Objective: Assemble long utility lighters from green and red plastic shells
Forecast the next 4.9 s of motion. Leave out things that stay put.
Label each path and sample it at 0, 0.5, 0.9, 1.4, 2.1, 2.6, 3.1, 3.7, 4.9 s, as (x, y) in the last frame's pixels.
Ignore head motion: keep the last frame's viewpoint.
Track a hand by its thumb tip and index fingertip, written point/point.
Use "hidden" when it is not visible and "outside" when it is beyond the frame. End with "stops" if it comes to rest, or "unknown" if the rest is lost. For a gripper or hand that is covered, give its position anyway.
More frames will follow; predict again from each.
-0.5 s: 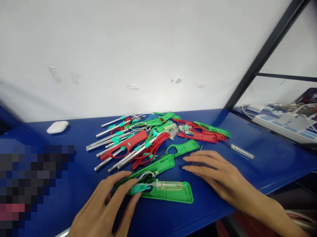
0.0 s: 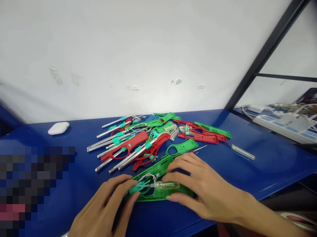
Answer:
green lighter shell half: (151, 171) (148, 179) (149, 182) (151, 183) (151, 184) (151, 184) (151, 184) (150, 184) (140, 188)
green lighter shell half: (158, 195) (157, 200) (159, 205) (158, 208) (157, 214) stops
lighter mechanism with clear fuel tank and metal tube: (147, 186) (147, 183) (147, 185) (147, 185) (147, 185) (147, 185) (148, 185) (147, 182) (140, 183)
left hand: (136, 199)/(135, 181) (131, 202)/(135, 184) (124, 203)/(135, 185) (123, 205)/(135, 187) (130, 204)/(138, 191) (134, 205)/(140, 187) (132, 202)/(142, 193) (127, 197)/(142, 185) (108, 209)/(127, 188)
right hand: (170, 197)/(165, 183) (164, 182)/(162, 179) (164, 179)/(160, 172) (162, 190)/(159, 177) (161, 196)/(154, 180) (159, 191)/(154, 176) (160, 190)/(152, 171) (159, 192)/(153, 174) (143, 197)/(138, 188)

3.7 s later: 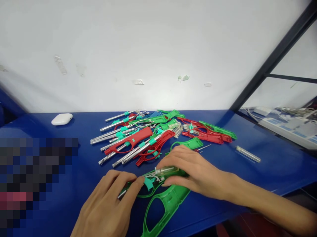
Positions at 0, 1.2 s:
green lighter shell half: (154, 180) (143, 183)
lighter mechanism with clear fuel tank and metal tube: (151, 178) (143, 178)
left hand: (130, 192)/(146, 181) (112, 202)/(130, 183)
right hand: (163, 189)/(158, 170) (147, 193)/(142, 183)

